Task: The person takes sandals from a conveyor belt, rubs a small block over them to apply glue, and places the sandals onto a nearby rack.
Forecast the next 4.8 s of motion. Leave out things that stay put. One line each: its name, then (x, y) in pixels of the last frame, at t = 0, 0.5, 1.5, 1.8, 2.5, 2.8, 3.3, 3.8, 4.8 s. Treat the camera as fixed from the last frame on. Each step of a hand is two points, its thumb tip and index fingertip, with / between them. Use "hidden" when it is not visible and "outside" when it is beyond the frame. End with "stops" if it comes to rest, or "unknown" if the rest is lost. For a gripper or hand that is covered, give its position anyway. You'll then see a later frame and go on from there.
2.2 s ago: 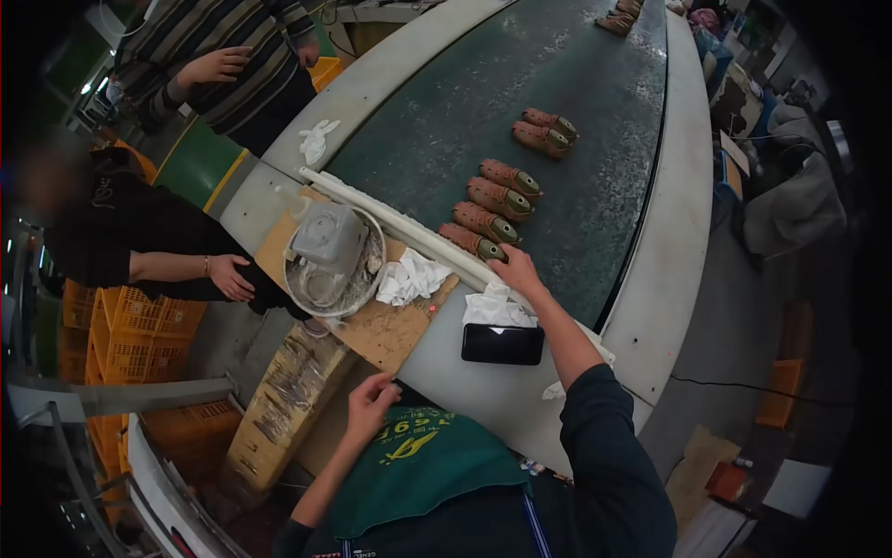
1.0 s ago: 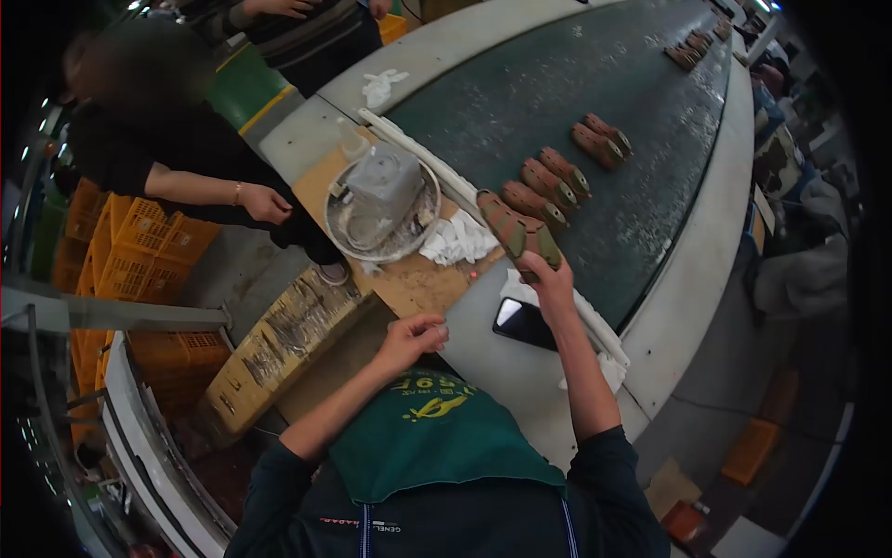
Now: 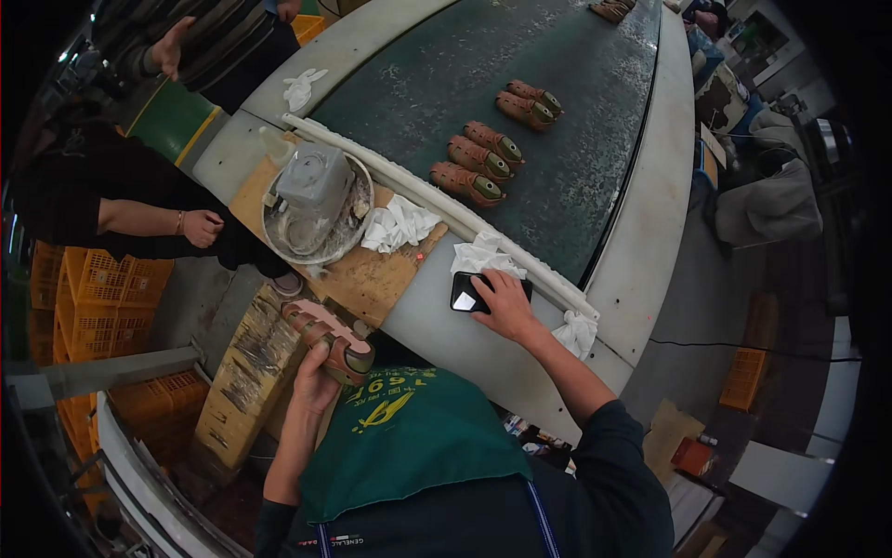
brown and green sandal: (329, 339) (327, 335) (314, 335) (288, 329) (267, 334) (257, 305) (287, 254) (307, 264) (290, 297)
small black and white glue block: hidden hidden (352, 206) (345, 213) (294, 230) (327, 229) (316, 155) (315, 173) (283, 186)
left hand: (323, 347)/(334, 322) (317, 352)/(333, 319) (306, 343)/(314, 321) (281, 342)/(290, 316) (269, 347)/(270, 322) (268, 315)/(257, 293) (283, 249)/(256, 215) (300, 245)/(279, 207) (269, 309)/(292, 250)
right hand: (479, 314)/(477, 279) (490, 202)/(495, 191) (353, 208)/(364, 198) (345, 217)/(351, 201) (294, 235)/(295, 215) (325, 231)/(332, 218) (326, 153)/(325, 127) (329, 175)/(321, 143) (300, 189)/(285, 153)

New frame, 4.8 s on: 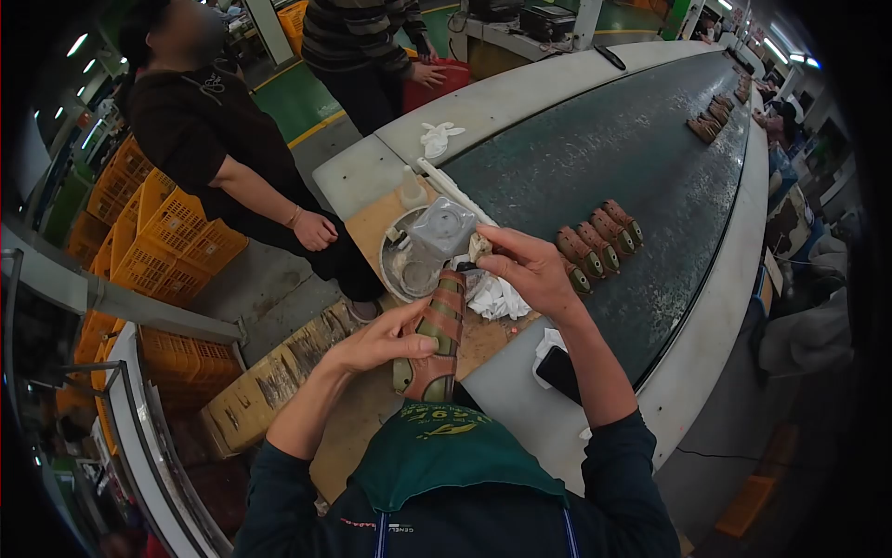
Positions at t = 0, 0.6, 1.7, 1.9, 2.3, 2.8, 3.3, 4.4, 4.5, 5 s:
brown and green sandal: (435, 339) (415, 314) (169, 460) (189, 461) hidden hidden hidden hidden hidden hidden
brown and green sandal: (581, 252) (581, 252) (581, 252) (581, 252) (581, 252) (581, 252) (562, 272) (327, 402) (322, 403) (318, 374)
small black and white glue block: (471, 255) (444, 306) (370, 337) (357, 345) (377, 351) (453, 342) (596, 353) (437, 313) (408, 314) (360, 280)
left hand: (436, 347)/(451, 304) (407, 284)/(433, 299) (177, 454)/(171, 453) (192, 456)/(189, 457) (189, 492)/(193, 491) (320, 347)/(320, 340) (554, 250)/(538, 252) (331, 410)/(344, 389) (336, 414)/(343, 392) (336, 353)/(319, 323)
right hand: (486, 264)/(478, 229) (462, 314)/(453, 276) (374, 338)/(372, 319) (358, 344)/(358, 326) (376, 350)/(378, 333) (460, 344)/(464, 325) (601, 354)/(604, 342) (445, 314)/(442, 304) (416, 313)/(413, 303) (372, 279)/(367, 251)

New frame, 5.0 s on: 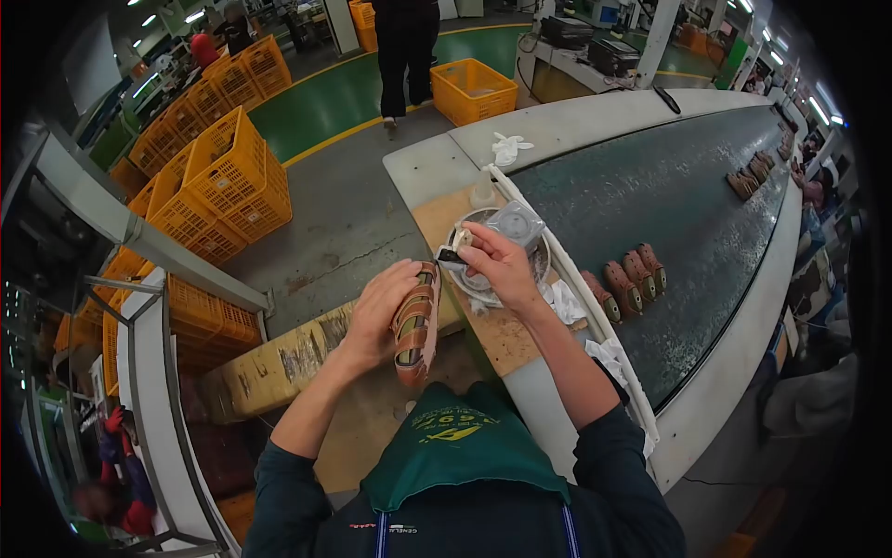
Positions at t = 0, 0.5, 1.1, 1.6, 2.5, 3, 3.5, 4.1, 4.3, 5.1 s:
brown and green sandal: (415, 325) (420, 320) (406, 331) (401, 300) (457, 251) (444, 267) (314, 386) (162, 479) (154, 464) hidden
small black and white glue block: (454, 250) (441, 277) (433, 253) (432, 279) (513, 229) (557, 240) (438, 307) (366, 371) (363, 367) (628, 381)
left hand: (419, 315)/(417, 279) (416, 321)/(416, 278) (417, 359)/(421, 303) (398, 275)/(421, 278) (444, 223)/(480, 243) (448, 256)/(472, 254) (319, 384)/(327, 379) (287, 506)/(287, 510) (307, 460)/(305, 460) (600, 297)/(596, 285)
right hand: (468, 250)/(464, 225) (457, 282)/(443, 248) (449, 260)/(435, 226) (448, 289)/(435, 254) (528, 245)/(525, 212) (563, 251)/(563, 225) (447, 307)/(440, 289) (363, 371)/(365, 357) (363, 365)/(365, 348) (638, 384)/(636, 374)

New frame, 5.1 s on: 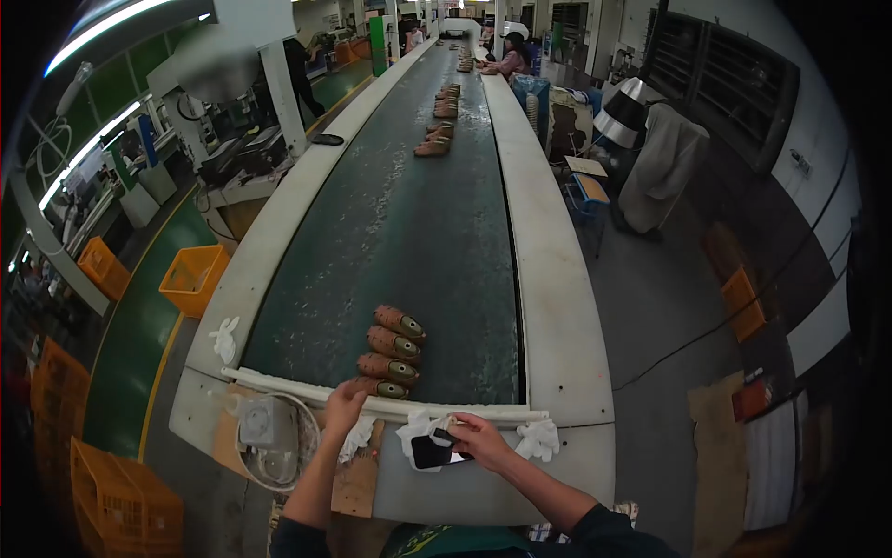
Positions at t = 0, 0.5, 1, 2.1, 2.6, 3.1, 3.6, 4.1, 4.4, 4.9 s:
brown and green sandal: (387, 368) (396, 372) (402, 347) (382, 339) (397, 475) (366, 503) (292, 539) (312, 534) (320, 536) (352, 507)
brown and green sandal: (393, 343) (393, 343) (408, 319) (406, 333) stops
brown and green sandal: (400, 322) (400, 322) (417, 298) (419, 313) stops
small black and white glue block: (445, 432) (469, 389) (466, 371) (502, 369) (473, 387) (399, 412) (355, 452) (339, 433) (357, 440) (399, 424)
left hand: (363, 393)/(356, 385) (381, 349)/(368, 354) (386, 320)/(378, 321) (381, 353)/(393, 343) (400, 487)/(406, 468) (370, 520)/(374, 494) (296, 555)/(296, 526) (313, 543)/(320, 520) (321, 544)/(328, 522) (364, 519)/(358, 502)
right hand: (453, 427)/(448, 417) (477, 385)/(474, 377) (473, 368)/(474, 359) (512, 365)/(509, 355) (483, 382)/(478, 371) (406, 414)/(399, 401) (362, 452)/(356, 442) (343, 429)/(337, 424) (363, 436)/(358, 431) (406, 422)/(402, 417)

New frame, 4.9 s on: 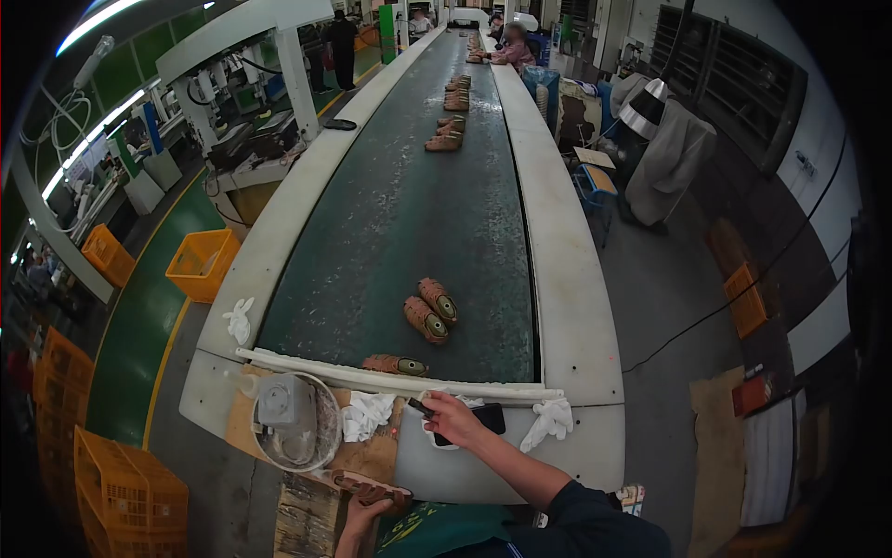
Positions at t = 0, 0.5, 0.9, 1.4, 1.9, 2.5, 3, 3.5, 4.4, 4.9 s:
brown and green sandal: (371, 490) (394, 466) (388, 423) (387, 420) (387, 419) (387, 413) (388, 407) (392, 401) (499, 262) (417, 398)
small black and white glue block: (421, 405) (441, 381) (447, 367) (443, 359) (441, 358) (443, 354) (445, 347) (447, 346) (497, 338) (516, 335)
left hand: (383, 501)/(376, 485) (401, 477)/(398, 465) (394, 442)/(384, 432) (392, 430)/(391, 410) (386, 434)/(382, 426) (390, 426)/(384, 417) (390, 420)/(385, 413) (395, 415)/(389, 410) (427, 188)/(418, 84) (432, 386)/(416, 362)
right hand: (428, 402)/(423, 397) (450, 376)/(446, 372) (455, 362)/(450, 359) (453, 356)/(447, 352) (451, 354)/(445, 350) (453, 349)/(447, 345) (454, 342)/(448, 339) (458, 343)/(451, 338) (508, 334)/(504, 328) (528, 332)/(523, 328)

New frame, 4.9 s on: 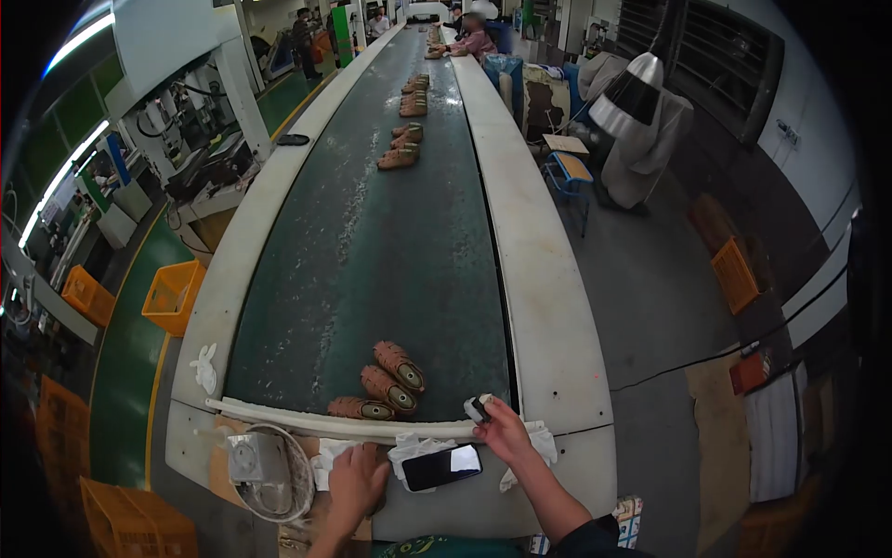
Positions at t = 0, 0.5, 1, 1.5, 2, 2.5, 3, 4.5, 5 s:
brown and green sandal: (376, 481) (371, 478) outside outside outside (292, 541) outside outside outside
small black and white glue block: (478, 407) (413, 432) (278, 511) (273, 501) (293, 491) (298, 478) (250, 515) outside outside
left hand: (389, 472)/(369, 450) (383, 499)/(359, 487) outside outside outside/(275, 555) (301, 549)/(275, 532) outside/(253, 556) outside outside
right hand: (491, 404)/(485, 399) (425, 428)/(417, 418) (278, 511)/(277, 498) (269, 502)/(272, 488) (289, 492)/(288, 483) (303, 483)/(299, 467) (255, 516)/(241, 497) outside outside

